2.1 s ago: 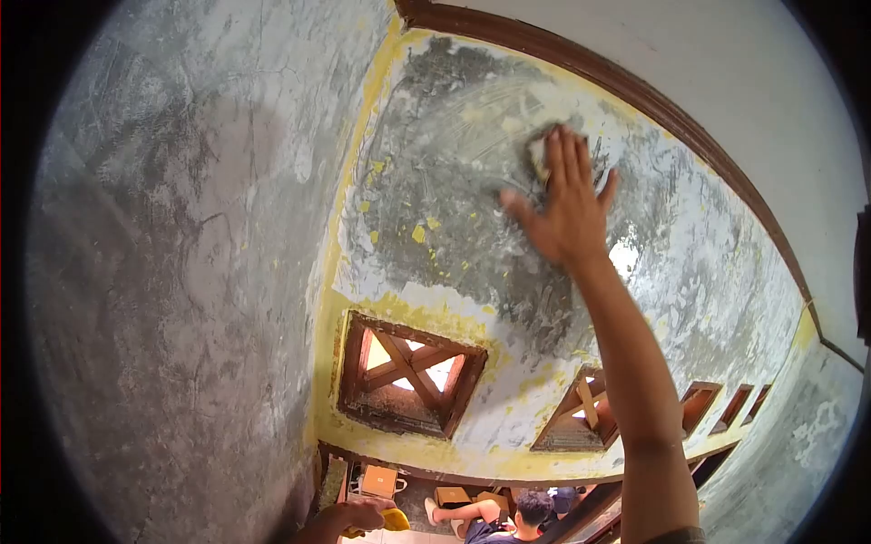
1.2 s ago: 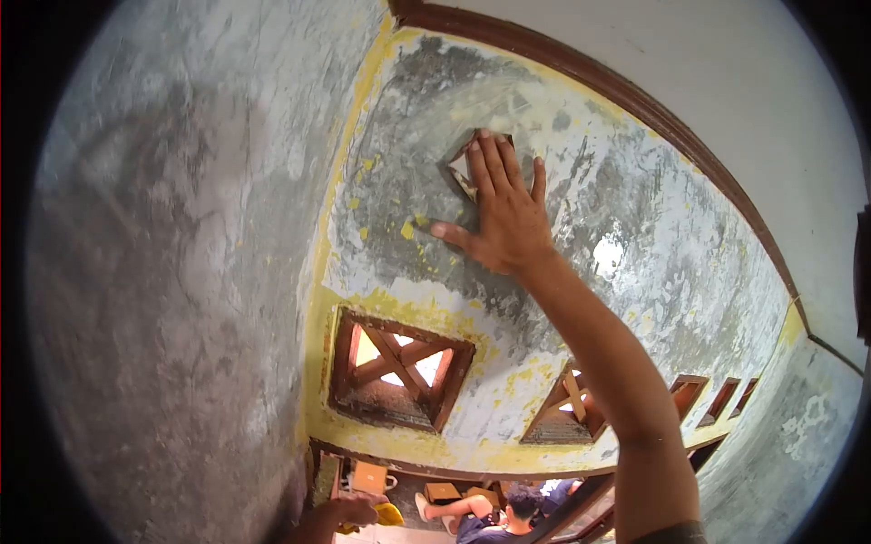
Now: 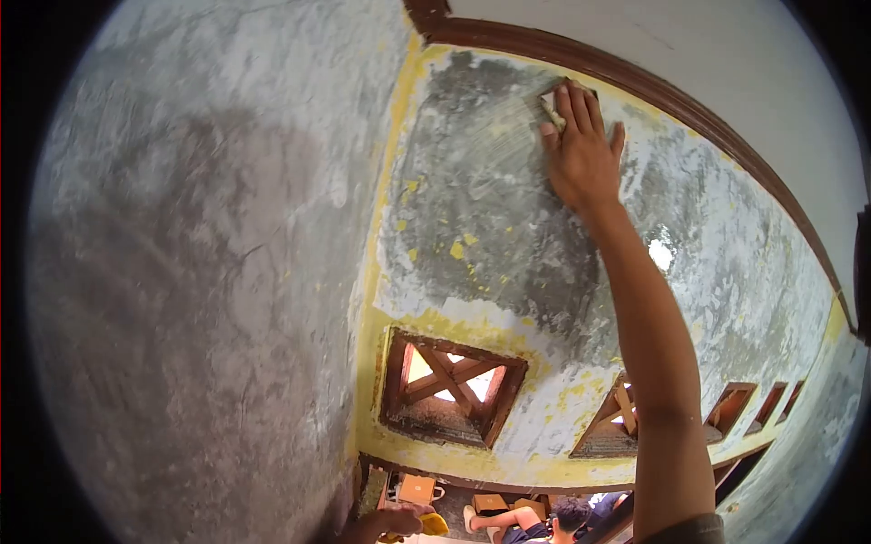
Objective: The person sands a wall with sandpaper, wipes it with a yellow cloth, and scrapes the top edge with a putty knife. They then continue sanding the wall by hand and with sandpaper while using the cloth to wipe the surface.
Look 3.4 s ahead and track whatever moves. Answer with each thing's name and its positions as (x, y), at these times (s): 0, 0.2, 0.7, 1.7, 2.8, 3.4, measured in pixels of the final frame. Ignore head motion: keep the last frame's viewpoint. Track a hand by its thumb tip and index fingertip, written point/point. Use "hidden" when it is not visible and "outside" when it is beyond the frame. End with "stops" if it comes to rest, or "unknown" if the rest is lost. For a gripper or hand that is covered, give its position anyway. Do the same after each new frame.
folded piece of sandpaper: (563, 105) (465, 159) (419, 157) (398, 188) (405, 196) (436, 120)
right hand: (543, 129)/(551, 90) (467, 213)/(464, 147) (430, 195)/(422, 140) (416, 219)/(396, 182) (433, 266)/(403, 189) (416, 174)/(428, 104)

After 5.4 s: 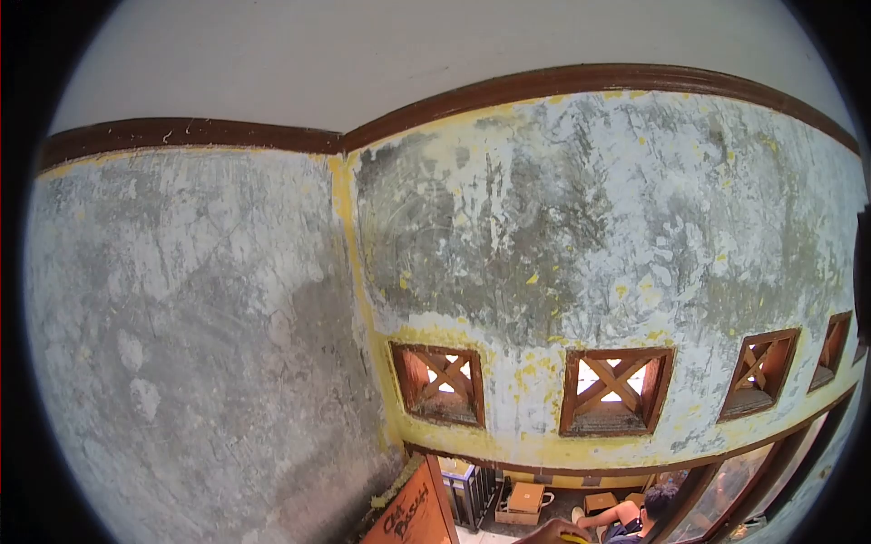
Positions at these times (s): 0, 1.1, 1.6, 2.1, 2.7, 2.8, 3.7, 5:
folded piece of sandpaper: hidden outside outside (510, 512) (440, 467) (442, 472) hidden hidden
yellow cloth: hidden (514, 529) (556, 520) (555, 493) (651, 287) (656, 220) (451, 161) (382, 252)

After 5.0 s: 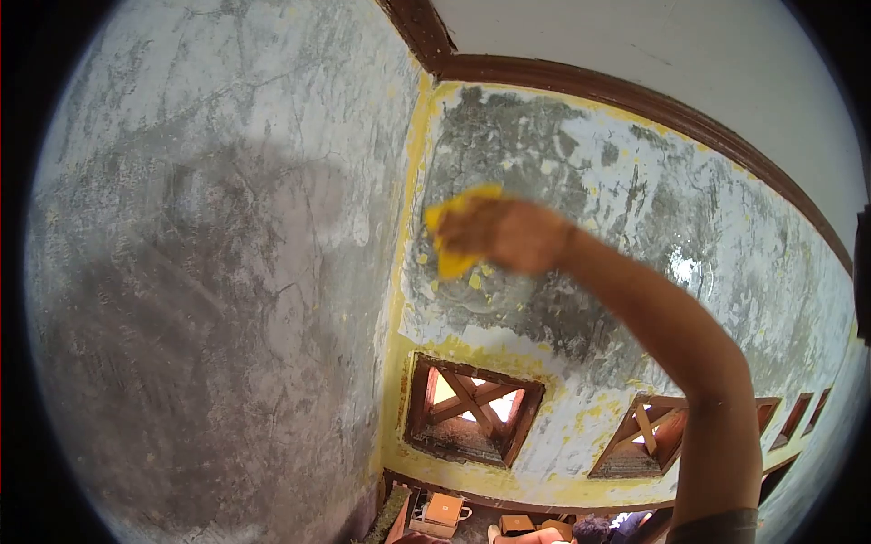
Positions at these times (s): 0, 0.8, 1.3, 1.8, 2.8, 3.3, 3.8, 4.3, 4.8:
folded piece of sandpaper: hidden hidden hidden hidden (676, 156) (667, 140) (660, 136) (626, 129) (619, 118)
yellow cloth: (460, 228) (640, 178) (715, 162) (511, 113) (740, 248) (739, 248) (739, 250) (738, 251) (732, 247)

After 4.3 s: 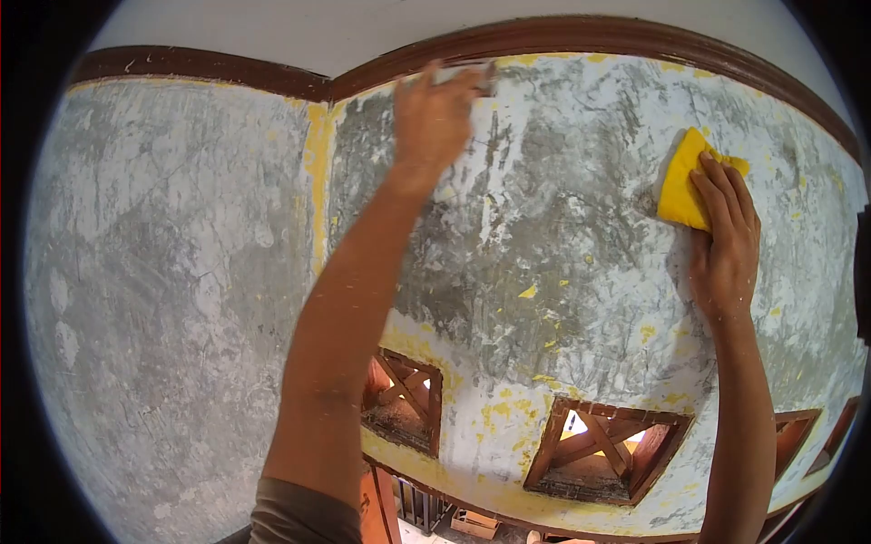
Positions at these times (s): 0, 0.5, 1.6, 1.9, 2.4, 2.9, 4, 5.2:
folded piece of sandpaper: (476, 78) (452, 71) (414, 85) (542, 75) (437, 77) (468, 74) (442, 72) (428, 75)
left hand: (482, 94)/(492, 75) (465, 97)/(449, 97) (428, 91)/(426, 82) (521, 94)/(534, 91) (454, 78)/(454, 72) (466, 77)/(470, 75) (457, 78)/(458, 76) (440, 86)/(456, 74)

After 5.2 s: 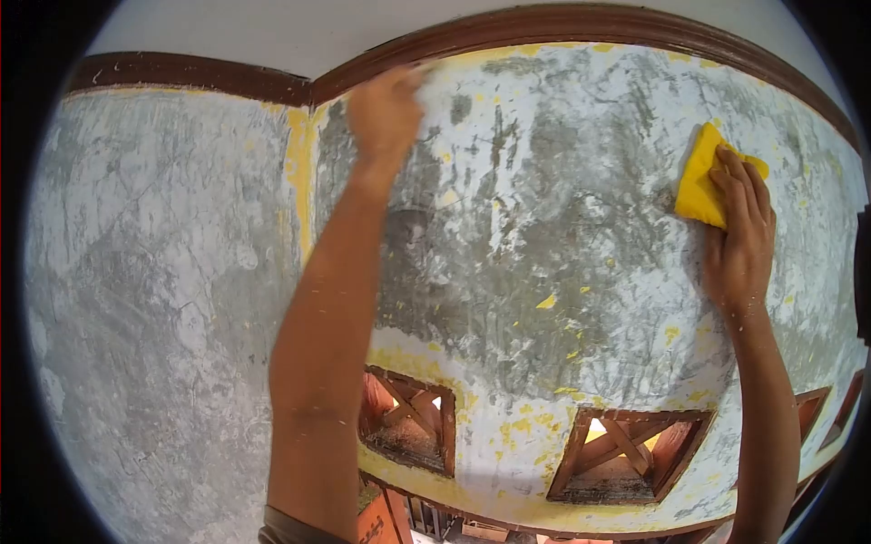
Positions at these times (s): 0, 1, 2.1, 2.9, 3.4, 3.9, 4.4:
folded piece of sandpaper: (421, 69) (529, 58) (423, 69) (441, 62) (511, 54) (523, 59) (400, 78)
left hand: (434, 81)/(451, 67) (493, 65)/(510, 57) (443, 75)/(442, 68) (444, 74)/(460, 62) (496, 73)/(514, 61) (499, 76)/(505, 68) (390, 91)/(396, 86)

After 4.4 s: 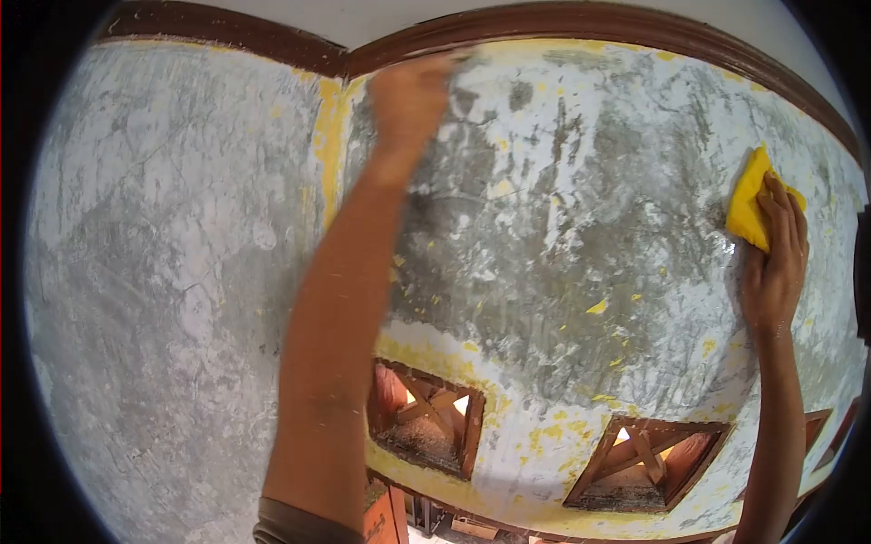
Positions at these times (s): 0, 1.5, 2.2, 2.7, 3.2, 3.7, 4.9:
folded piece of sandpaper: (453, 56) (444, 63) (458, 50) (473, 51) (472, 48) (400, 63) (428, 59)
left hand: (441, 68)/(448, 63) (454, 79)/(464, 74) (468, 55)/(470, 42) (479, 65)/(492, 52) (477, 68)/(487, 55) (403, 74)/(397, 65) (434, 68)/(440, 55)

